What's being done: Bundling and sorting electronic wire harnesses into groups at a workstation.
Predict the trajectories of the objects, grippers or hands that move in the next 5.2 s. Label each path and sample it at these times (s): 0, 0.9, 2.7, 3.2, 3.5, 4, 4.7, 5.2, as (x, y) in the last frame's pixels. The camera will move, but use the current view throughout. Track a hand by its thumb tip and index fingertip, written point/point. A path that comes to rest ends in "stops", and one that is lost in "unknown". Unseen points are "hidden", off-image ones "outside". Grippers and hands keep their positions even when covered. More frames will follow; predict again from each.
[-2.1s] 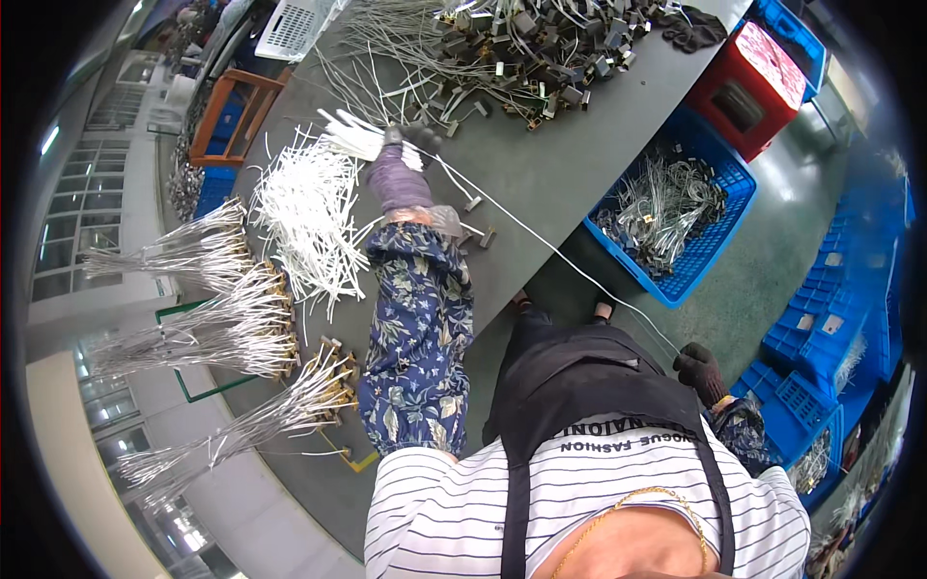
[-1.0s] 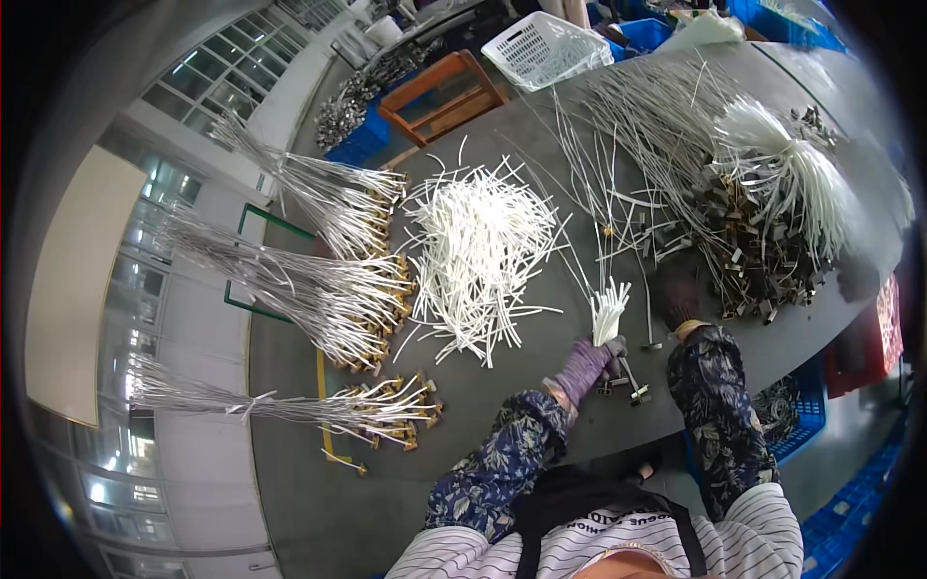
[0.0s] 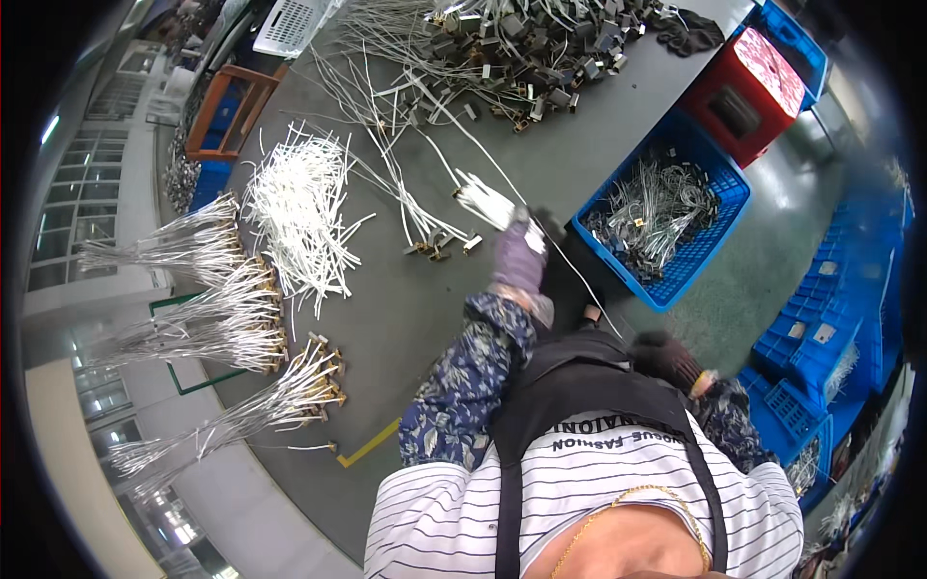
handful of white sleeves: (490, 206) (476, 204) (356, 146) (361, 171) (459, 188) (444, 167) (472, 171) (356, 143)
wire with connector: hidden hidden hidden hidden hidden hidden (557, 239) (523, 246)
left hand: (517, 207)/(528, 211) (509, 208)/(514, 209) (382, 136)/(392, 134) (399, 165)/(411, 161) (471, 194)/(483, 195) (447, 189)/(439, 196) (500, 176)/(510, 178) (396, 141)/(412, 141)
right hand: (634, 350)/(638, 358) (646, 348)/(648, 352) (665, 363)/(672, 375) (666, 362)/(672, 370) (646, 338)/(651, 345) (512, 189)/(508, 151) (657, 367)/(661, 370) (658, 354)/(660, 358)

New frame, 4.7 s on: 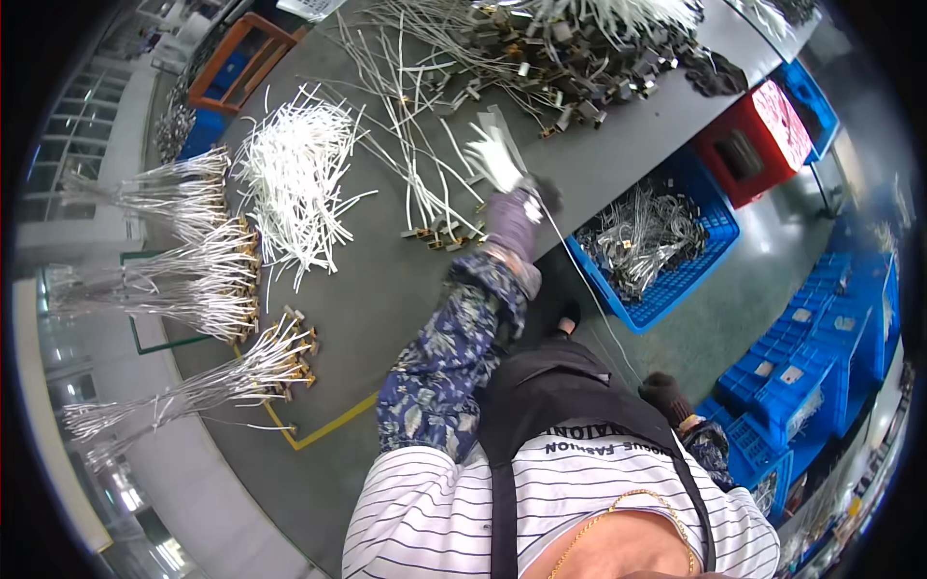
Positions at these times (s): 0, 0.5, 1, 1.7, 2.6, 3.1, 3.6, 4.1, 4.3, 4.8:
handful of white sleeves: (497, 164) (390, 109) (388, 165) (389, 188) (382, 127) (324, 128) (426, 172) (406, 239) (418, 243) (480, 192)
wire with connector: (565, 246) (535, 247) (482, 224) hidden hidden hidden hidden hidden hidden hidden
wire with connector: hidden hidden hidden (420, 66) (535, 243) (508, 234) (516, 229) hidden hidden hidden
wire with connector: hidden hidden hidden hidden hidden hidden hidden hidden (508, 90) (537, 129)
left hand: (525, 174)/(533, 178) (431, 116)/(447, 120) (436, 177)/(442, 183) (410, 201)/(416, 218) (417, 128)/(430, 127) (340, 117)/(359, 114) (475, 189)/(486, 199) (410, 254)/(393, 253) (416, 262)/(403, 264) (498, 209)/(504, 217)
right hand: (638, 382)/(641, 385) (639, 370)/(640, 373) (571, 300)/(570, 292) (473, 119)/(479, 114) (636, 370)/(639, 374) (634, 369)/(636, 369) (609, 335)/(606, 335) (521, 169)/(543, 137) (545, 156)/(557, 141) (599, 240)/(599, 234)

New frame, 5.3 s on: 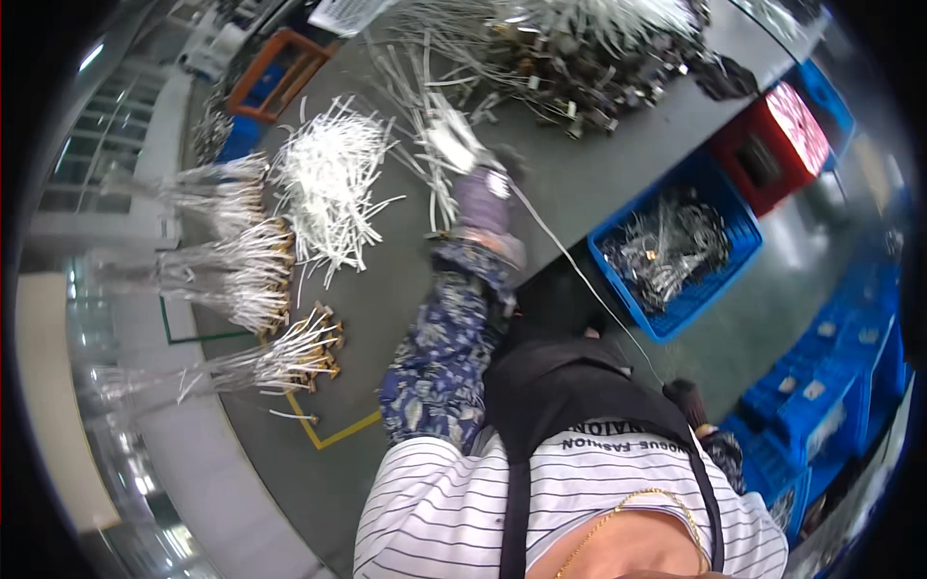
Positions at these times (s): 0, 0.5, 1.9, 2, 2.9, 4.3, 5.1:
handful of white sleeves: (455, 146) (400, 129) (456, 188) (487, 181) (381, 138) (437, 181) (515, 131)
wire with connector: (558, 243) (538, 255) hidden hidden hidden hidden hidden
wire with connector: hidden hidden (464, 130) (469, 138) (533, 244) hidden hidden
wire with connector: hidden hidden hidden hidden hidden (514, 91) (596, 206)
left hand: (489, 159)/(498, 158) (438, 128)/(455, 132) (470, 188)/(486, 189) (501, 186)/(516, 185) (402, 129)/(416, 129) (460, 191)/(469, 196) (548, 134)/(560, 143)
right hand: (664, 393)/(667, 395) (661, 376)/(661, 381) (548, 178)/(553, 173) (567, 213)/(564, 207) (650, 390)/(652, 394) (572, 151)/(576, 136) (661, 326)/(662, 332)

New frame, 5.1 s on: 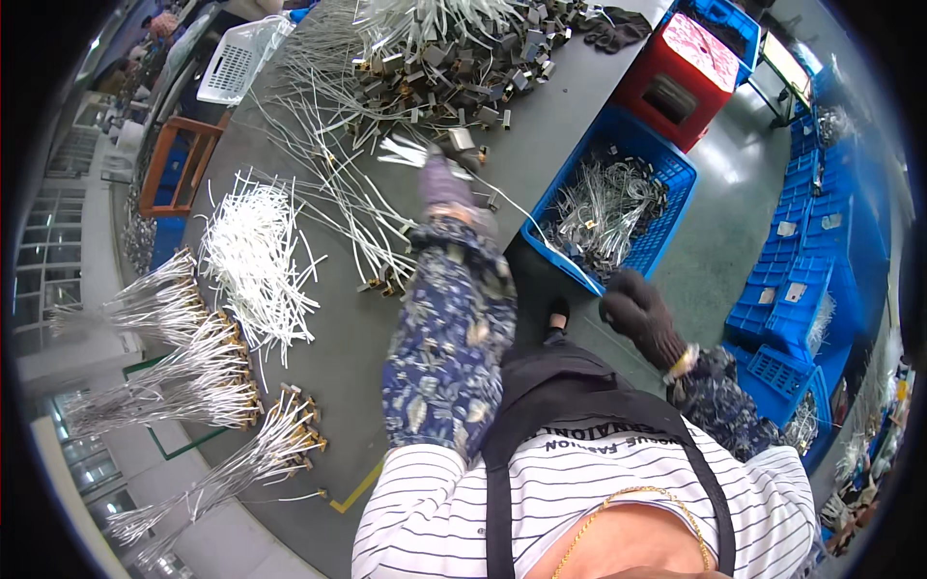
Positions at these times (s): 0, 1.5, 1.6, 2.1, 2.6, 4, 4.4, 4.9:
handful of white sleeves: (413, 155) (422, 219) (433, 230) (372, 214) (416, 191) (245, 240) (301, 213) (403, 233)
wire with connector: (514, 206) (459, 245) (414, 224) hidden hidden hidden hidden hidden
wire with connector: hidden hidden hidden (408, 146) (511, 243) (431, 274) (436, 262) (397, 220)
left hand: (447, 147)/(462, 152) (447, 225)/(455, 228) (453, 235)/(458, 240) (399, 208)/(407, 209) (432, 180)/(444, 181) (258, 221)/(269, 215) (336, 199)/(354, 198) (425, 238)/(422, 245)
right hand: (618, 304)/(622, 308) (547, 292)/(547, 293) (497, 280)/(501, 273) (486, 239)/(482, 219) (620, 346)/(622, 343) (623, 340)/(626, 340) (617, 342)/(619, 343) (482, 277)/(483, 246)

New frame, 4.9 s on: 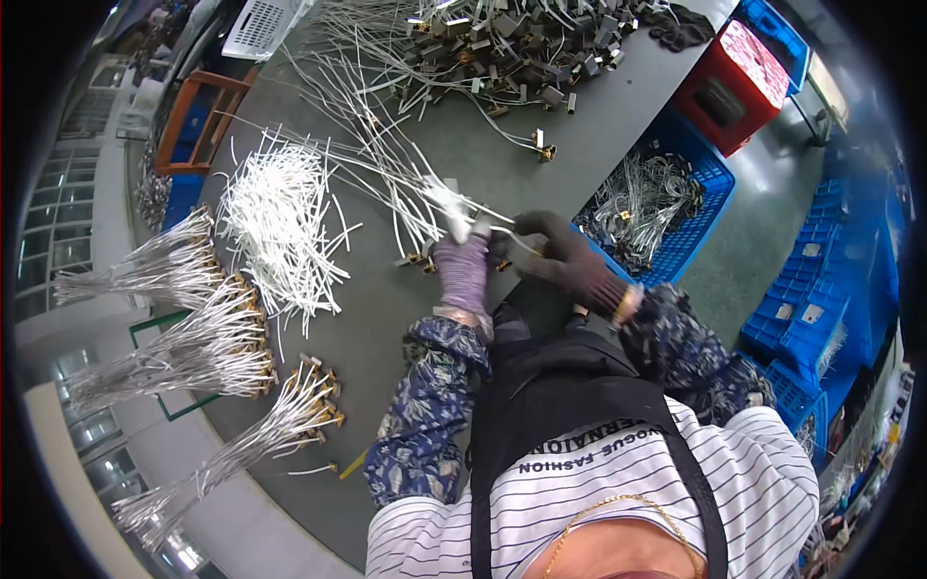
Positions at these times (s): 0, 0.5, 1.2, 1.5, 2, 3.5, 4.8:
handful of white sleeves: (450, 208) (421, 207) (384, 132) (413, 132) (467, 193) (432, 187) (377, 193)
wire with connector: hidden hidden (558, 249) (546, 243) (466, 200) hidden hidden
wire with connector: hidden hidden hidden hidden hidden (545, 357) (510, 305)
left hand: (475, 217)/(469, 222) (454, 205)/(461, 202) (417, 127)/(430, 128) (471, 148)/(484, 152) (480, 206)/(475, 213) (462, 176)/(475, 179) (401, 197)/(413, 200)
right hand: (535, 265)/(536, 232) (568, 169)/(562, 151) (675, 372)/(674, 373) (671, 362)/(670, 363) (543, 273)/(542, 235) (658, 358)/(662, 361) (679, 378)/(673, 372)

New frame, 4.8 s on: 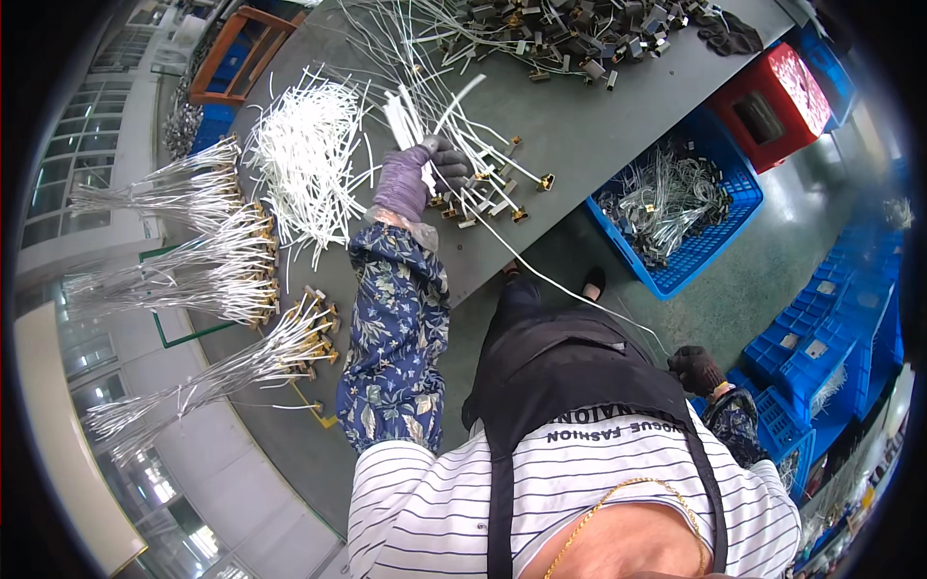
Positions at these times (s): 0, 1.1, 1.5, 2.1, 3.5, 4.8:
handful of white sleeves: (408, 130) (388, 152) (382, 176) (370, 158) (370, 155) (422, 155)
wire with connector: (521, 263) (525, 277) (525, 269) (522, 269) (521, 273) (524, 196)
left hand: (432, 138)/(443, 142) (411, 147)/(427, 146) (401, 158)/(415, 150) (391, 144)/(405, 142) (392, 144)/(406, 143) (466, 151)/(484, 156)
right hand: (676, 376)/(672, 369) (670, 366)/(672, 367) (667, 365)/(668, 366) (673, 357)/(674, 362) (672, 360)/(672, 362) (625, 304)/(620, 295)

